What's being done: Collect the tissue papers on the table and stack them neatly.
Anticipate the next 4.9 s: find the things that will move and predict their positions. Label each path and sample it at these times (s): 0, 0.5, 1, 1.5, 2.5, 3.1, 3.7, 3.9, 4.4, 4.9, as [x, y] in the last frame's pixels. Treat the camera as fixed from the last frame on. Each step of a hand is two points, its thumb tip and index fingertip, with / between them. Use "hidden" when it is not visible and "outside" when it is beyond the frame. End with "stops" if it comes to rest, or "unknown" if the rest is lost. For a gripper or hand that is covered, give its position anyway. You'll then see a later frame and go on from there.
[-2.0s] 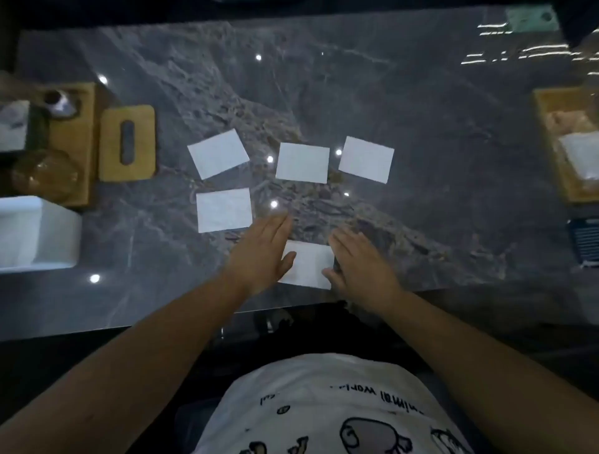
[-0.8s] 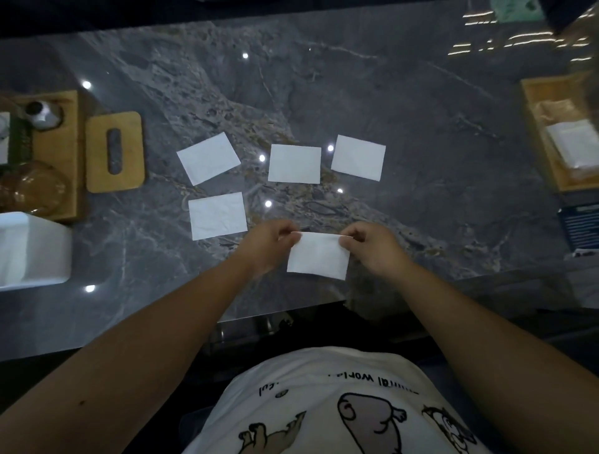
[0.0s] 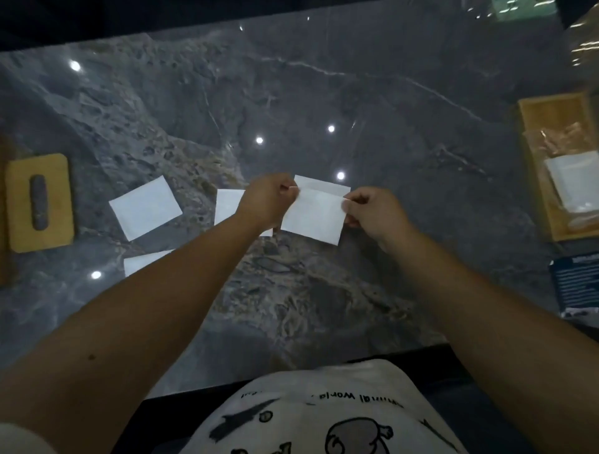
white folded tissue: [314, 215] [319, 204] [319, 205] [320, 214] [235, 227] [244, 213] [246, 219] [244, 226] [219, 231] [144, 286]
left hand: [294, 187]/[294, 191] [300, 176]/[299, 176] [303, 182]/[299, 169] [305, 193]/[302, 191] [215, 198]/[218, 198] [221, 189]/[222, 190] [225, 200]/[227, 191] [224, 208]/[221, 204] [200, 212]/[200, 221] [116, 262]/[120, 267]
right hand: [345, 203]/[343, 205] [350, 193]/[346, 195] [342, 194]/[345, 183] [343, 201]/[344, 200] [262, 209]/[262, 209] [267, 195]/[267, 195] [269, 200]/[270, 195] [269, 209]/[266, 206] [240, 212]/[239, 210] [170, 258]/[165, 256]

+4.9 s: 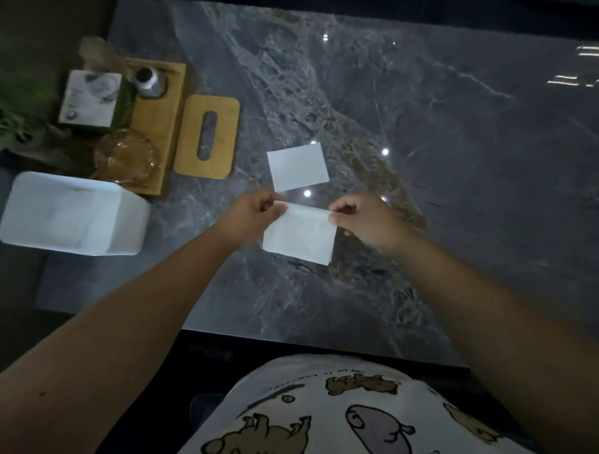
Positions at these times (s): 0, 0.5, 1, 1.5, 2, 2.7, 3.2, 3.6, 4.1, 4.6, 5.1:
white folded tissue: [300, 233] [286, 235] [296, 234] [295, 239] [296, 241] [298, 236] [299, 188] [297, 170] [302, 171] [303, 183] [331, 191]
left hand: [282, 204]/[284, 210] [266, 209]/[268, 210] [272, 214]/[269, 206] [275, 220]/[279, 208] [276, 224]/[277, 212] [279, 218]/[282, 216] [279, 168]/[279, 172] [275, 148]/[276, 151] [283, 161]/[276, 150] [283, 177]/[277, 172] [294, 186]/[305, 198]
right hand: [330, 215]/[327, 212] [313, 219]/[311, 216] [319, 214]/[320, 206] [321, 226]/[317, 221] [318, 226]/[315, 219] [314, 216]/[313, 214] [317, 164]/[316, 159] [313, 146]/[312, 144] [314, 156]/[314, 132] [317, 171]/[318, 166] [351, 187]/[354, 186]

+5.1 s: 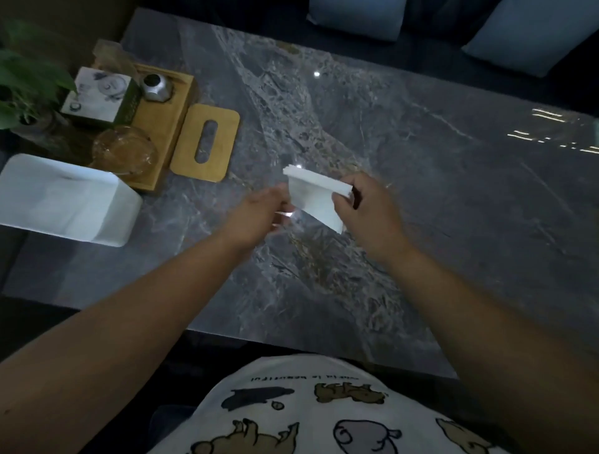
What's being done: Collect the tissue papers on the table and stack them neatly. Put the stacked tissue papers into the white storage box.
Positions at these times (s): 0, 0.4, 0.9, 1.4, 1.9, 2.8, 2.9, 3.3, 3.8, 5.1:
white folded tissue: [317, 197] [342, 227] [289, 259] [244, 237] [250, 234] [235, 228] [232, 223] [217, 227] [133, 234] [87, 215]
left hand: [285, 189]/[294, 202] [327, 225]/[339, 215] [268, 261]/[280, 249] [217, 244]/[225, 231] [228, 237]/[234, 229] [208, 227]/[214, 226] [199, 225]/[208, 231] [180, 238]/[196, 248] [92, 253]/[103, 267] [60, 226]/[63, 247]
right hand: [336, 194]/[338, 194] [349, 283]/[357, 253] [305, 260]/[292, 238] [254, 237]/[250, 223] [257, 234]/[255, 225] [240, 219]/[235, 212] [241, 215]/[235, 206] [233, 214]/[222, 210] [146, 217]/[132, 215] [97, 190]/[99, 191]

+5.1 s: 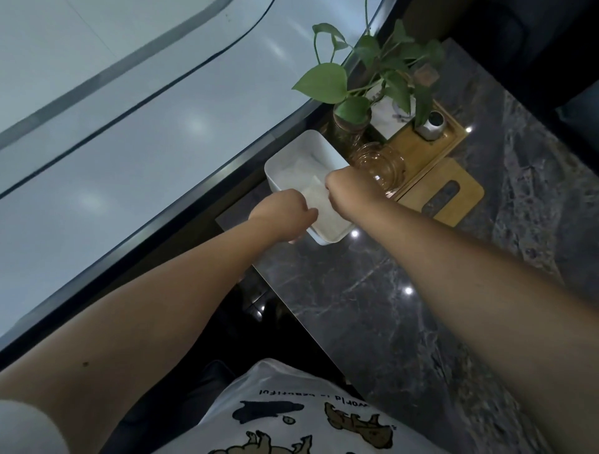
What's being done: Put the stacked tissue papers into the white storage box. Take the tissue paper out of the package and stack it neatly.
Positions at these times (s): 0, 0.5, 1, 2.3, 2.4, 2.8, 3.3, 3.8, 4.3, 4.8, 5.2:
left hand: [307, 210]/[296, 228] [308, 220]/[300, 199] [307, 223]/[301, 216] [475, 317]/[478, 257] [503, 343]/[507, 280] outside outside outside outside outside outside
right hand: [343, 193]/[340, 191] [341, 195]/[345, 188] [331, 245]/[336, 231] [501, 343]/[545, 315] [524, 370]/[574, 346] outside outside outside outside outside outside

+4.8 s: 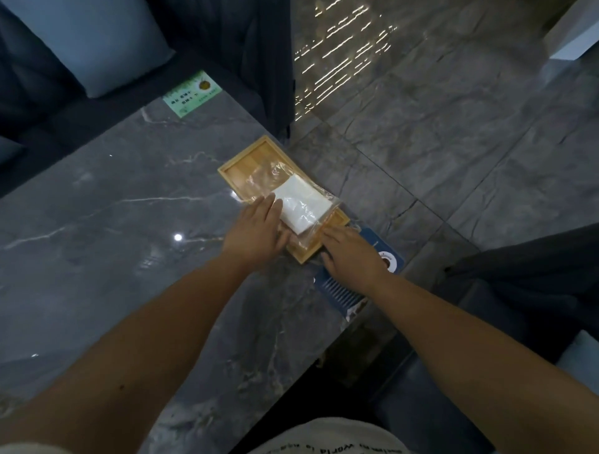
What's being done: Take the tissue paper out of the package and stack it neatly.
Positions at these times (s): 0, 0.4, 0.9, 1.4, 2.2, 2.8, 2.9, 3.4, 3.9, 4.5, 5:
stack of white tissues: [301, 203] [301, 203] [301, 201] [308, 207] [335, 229] [359, 241] [347, 241] [173, 332] outside outside outside
clear plastic tissue package: [290, 197] [288, 195] [283, 191] [279, 189] [286, 193] stops
left hand: [289, 230]/[277, 198] [286, 221]/[280, 194] [286, 219]/[279, 194] [285, 221]/[278, 193] [285, 219]/[282, 193] [281, 219]/[275, 205] [281, 236]/[295, 236] [151, 345]/[162, 323] outside outside outside
right hand: [321, 250]/[319, 235] [320, 229]/[316, 220] [305, 213]/[310, 209] [317, 210]/[320, 210] [348, 223]/[353, 224] [377, 238]/[374, 230] [366, 238]/[363, 228] [192, 318]/[195, 307] outside outside outside

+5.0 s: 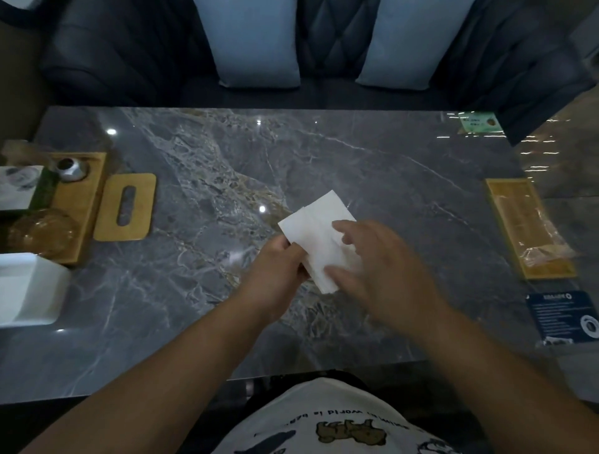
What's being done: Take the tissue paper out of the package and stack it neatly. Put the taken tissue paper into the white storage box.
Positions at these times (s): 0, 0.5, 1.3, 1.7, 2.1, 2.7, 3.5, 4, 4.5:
stack of white tissues: [321, 240] [326, 250] [292, 243] [290, 253] [290, 252] [271, 239] [162, 309] [7, 310] outside
left hand: [313, 240]/[328, 229] [309, 241]/[317, 233] [277, 247]/[281, 234] [274, 259]/[276, 245] [274, 257]/[277, 243] [242, 228]/[245, 233] [118, 334]/[132, 328] outside outside
right hand: [326, 269]/[333, 227] [361, 217]/[343, 231] [301, 248]/[298, 235] [295, 260]/[294, 244] [294, 256]/[291, 244] [284, 230]/[273, 225] [172, 283]/[165, 290] [10, 287]/[7, 291] outside

